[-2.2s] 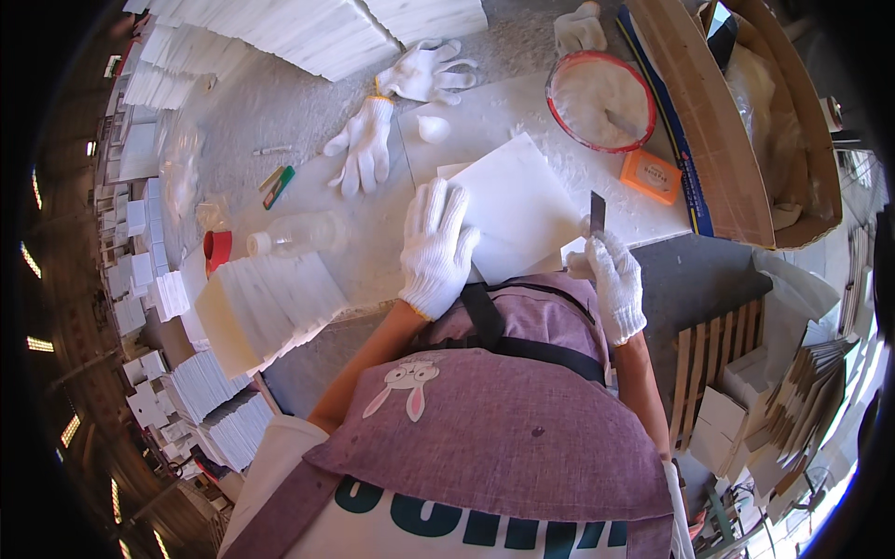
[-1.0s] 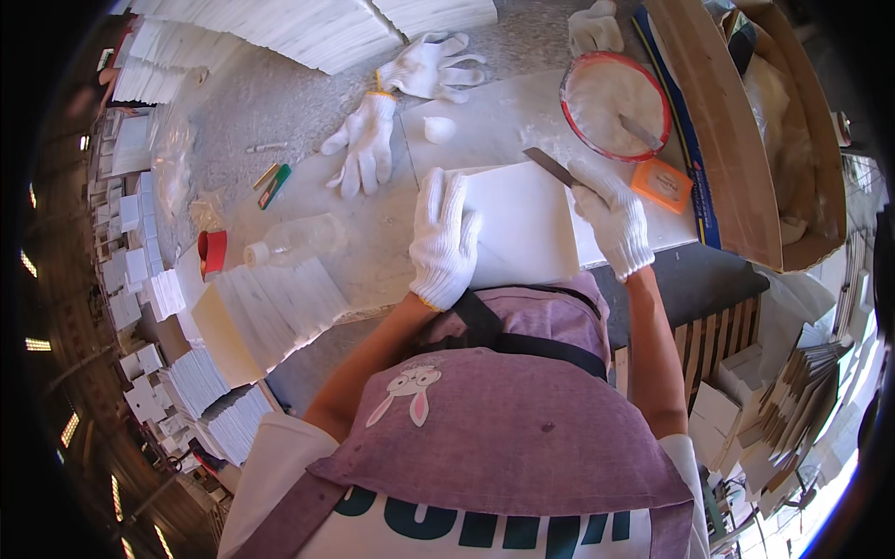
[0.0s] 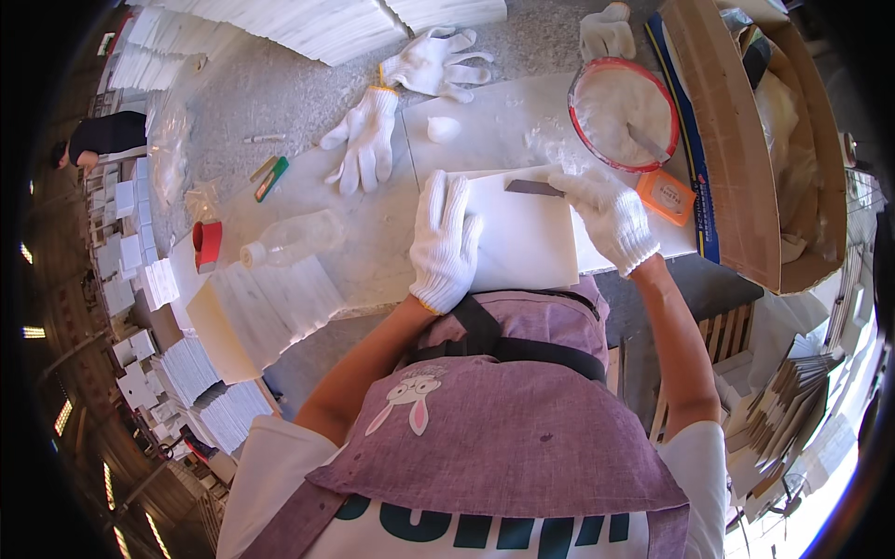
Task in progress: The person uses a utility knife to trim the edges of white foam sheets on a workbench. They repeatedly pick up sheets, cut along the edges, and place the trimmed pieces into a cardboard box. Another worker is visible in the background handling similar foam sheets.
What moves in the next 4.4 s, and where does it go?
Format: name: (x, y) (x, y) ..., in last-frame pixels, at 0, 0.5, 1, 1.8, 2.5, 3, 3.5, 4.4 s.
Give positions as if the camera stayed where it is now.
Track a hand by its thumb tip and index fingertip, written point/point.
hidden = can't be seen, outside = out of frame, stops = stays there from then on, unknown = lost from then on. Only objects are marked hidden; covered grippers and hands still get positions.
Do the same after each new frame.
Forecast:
flat metal knife blade: (538, 189) (536, 174) (535, 199) (524, 206) (555, 240) (532, 252) (550, 169) (545, 187)
left hand: (473, 222)/(459, 182) (471, 218)/(461, 179) (471, 220)/(456, 181) (536, 233)/(524, 246) (471, 244)/(458, 214) (472, 203)/(467, 171) (478, 206)/(472, 174) (474, 209)/(471, 178)
right hand: (575, 197)/(559, 176) (574, 187)/(553, 169) (574, 203)/(554, 190) (545, 258)/(544, 213) (574, 264)/(572, 250) (548, 275)/(545, 262) (581, 182)/(566, 158) (578, 190)/(555, 175)

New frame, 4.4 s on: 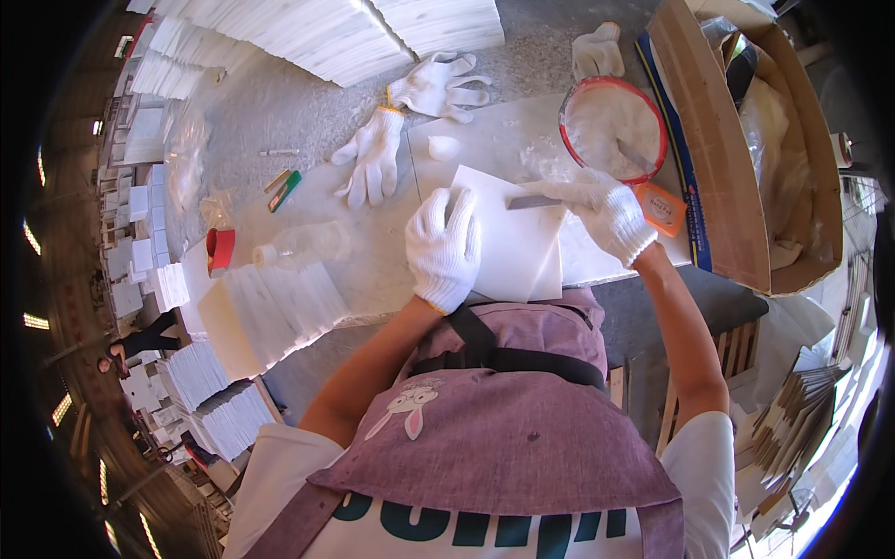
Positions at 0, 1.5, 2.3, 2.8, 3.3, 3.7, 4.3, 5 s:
flat metal knife blade: (538, 201) (595, 257) (640, 266) (632, 262) (579, 238) (541, 224) (573, 186) (575, 213)
left hand: (471, 222)/(468, 193) (444, 227)/(439, 202) (410, 237)/(395, 209) (534, 257)/(548, 224) (473, 236)/(469, 207) (463, 252)/(454, 222) (469, 257)/(472, 231) (469, 254)/(474, 230)
right hand: (570, 204)/(547, 190) (611, 286)/(609, 259) (630, 289)/(617, 289) (622, 286)/(610, 286) (581, 270)/(574, 258) (551, 259)/(552, 243) (582, 226)/(583, 207) (595, 239)/(598, 223)

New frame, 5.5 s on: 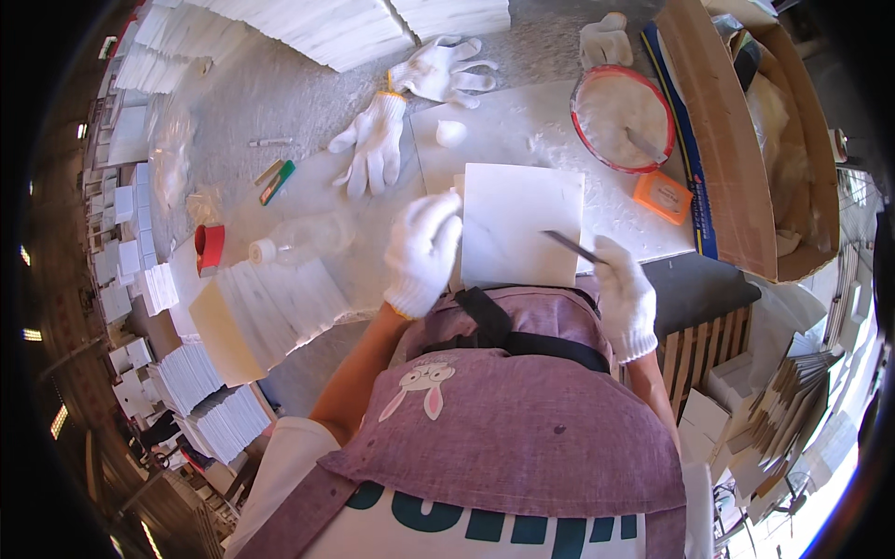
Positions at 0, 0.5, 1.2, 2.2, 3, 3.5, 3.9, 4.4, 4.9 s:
flat metal knife blade: (573, 247) (642, 175) (615, 159) (573, 204) (586, 183) (599, 175) (609, 191) (642, 182) (644, 187)
small white glue bottle: (450, 134) (442, 136) (439, 148) (416, 169) hidden hidden hidden hidden hidden
left hand: (456, 223)/(454, 202) (453, 150)/(421, 123) (455, 152)/(444, 137) (436, 167)/(423, 156) (446, 181)/(436, 174) (454, 176)/(441, 172) (457, 180)/(442, 176) (462, 182)/(440, 172) (470, 182)/(451, 165)
right hand: (600, 266)/(598, 253) (654, 213)/(656, 194) (637, 178)/(635, 169) (603, 223)/(596, 211) (606, 217)/(602, 216) (605, 202)/(609, 189) (606, 214)/(595, 202) (622, 211)/(614, 198) (623, 208)/(614, 202)

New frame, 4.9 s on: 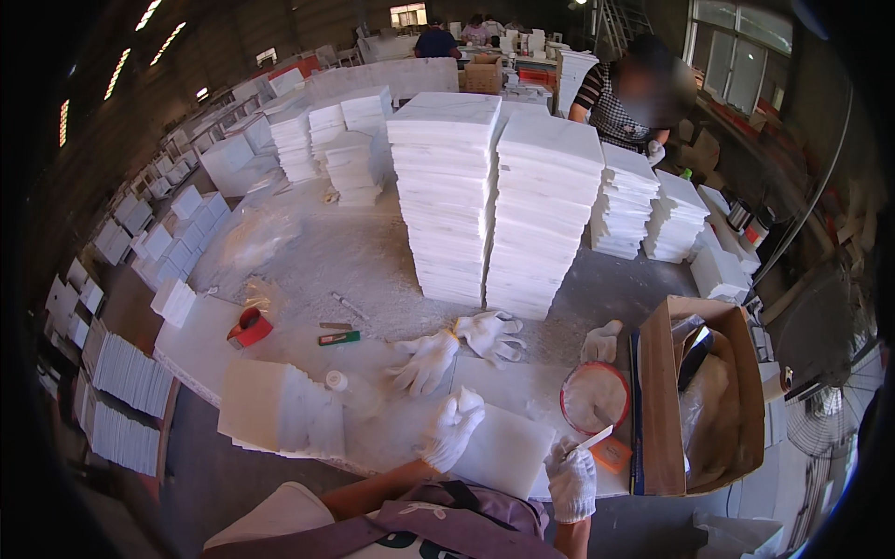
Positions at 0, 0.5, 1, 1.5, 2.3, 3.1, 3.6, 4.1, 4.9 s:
flat metal knife blade: (594, 439) (586, 438) (567, 435) (552, 440) (528, 445) (524, 440) (521, 445) (521, 446) (524, 453)
right hand: (577, 450)/(572, 447) (580, 448)/(578, 441) (565, 449)/(573, 429) (548, 451)/(554, 433) (528, 458)/(531, 438) (522, 452)/(524, 433) (521, 457)/(522, 438) (521, 459)/(521, 438) (521, 471)/(524, 449)

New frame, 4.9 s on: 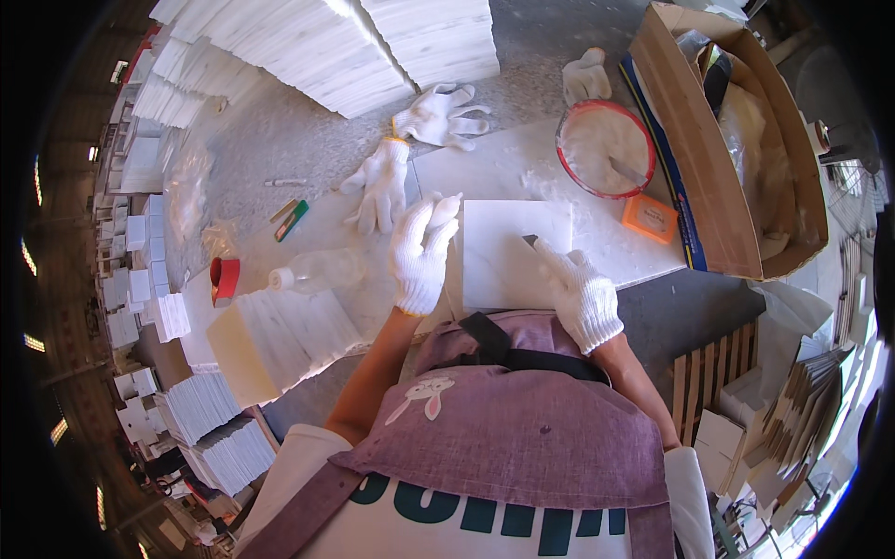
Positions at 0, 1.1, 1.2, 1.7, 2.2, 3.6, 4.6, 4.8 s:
flat metal knife blade: (543, 250) (546, 260) (545, 259) (545, 259) (547, 260) (569, 234) (581, 272) (599, 254)
small white glue bottle: (442, 214) (469, 212) (469, 211) (471, 210) (470, 213) hidden (435, 167) (435, 167)
left hand: (452, 222)/(440, 201) (466, 220)/(476, 199) (468, 221)/(476, 199) (468, 221)/(477, 198) (471, 222)/(475, 199) (451, 178)/(434, 161) (528, 225)/(519, 167) (536, 246)/(537, 200)
right hand: (549, 275)/(541, 244) (549, 277)/(546, 249) (549, 277)/(546, 249) (548, 278)/(545, 248) (549, 278)/(547, 249) (566, 245)/(568, 211) (581, 283)/(577, 274) (604, 277)/(595, 272)

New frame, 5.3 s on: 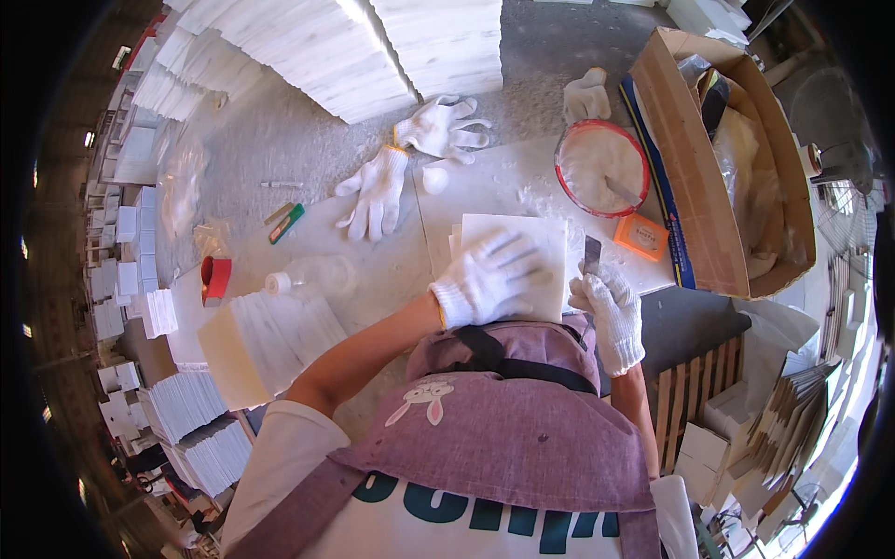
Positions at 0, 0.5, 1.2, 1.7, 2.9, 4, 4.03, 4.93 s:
flat metal knife blade: (592, 259) (528, 220) (519, 215) (514, 210) (503, 226) (504, 220) (500, 225) (499, 213)
left hand: (523, 286)/(535, 252) (490, 256)/(476, 220) (487, 260)/(473, 222) (488, 261)/(475, 223) (487, 256)/(472, 222) (489, 257)/(462, 217) stops
right hand: (593, 277)/(585, 269) (538, 248)/(542, 218) (531, 244)/(530, 212) (527, 239)/(525, 208) (526, 234)/(511, 215) (529, 228)/(506, 212) (529, 230)/(507, 214) (530, 217)/(507, 206)

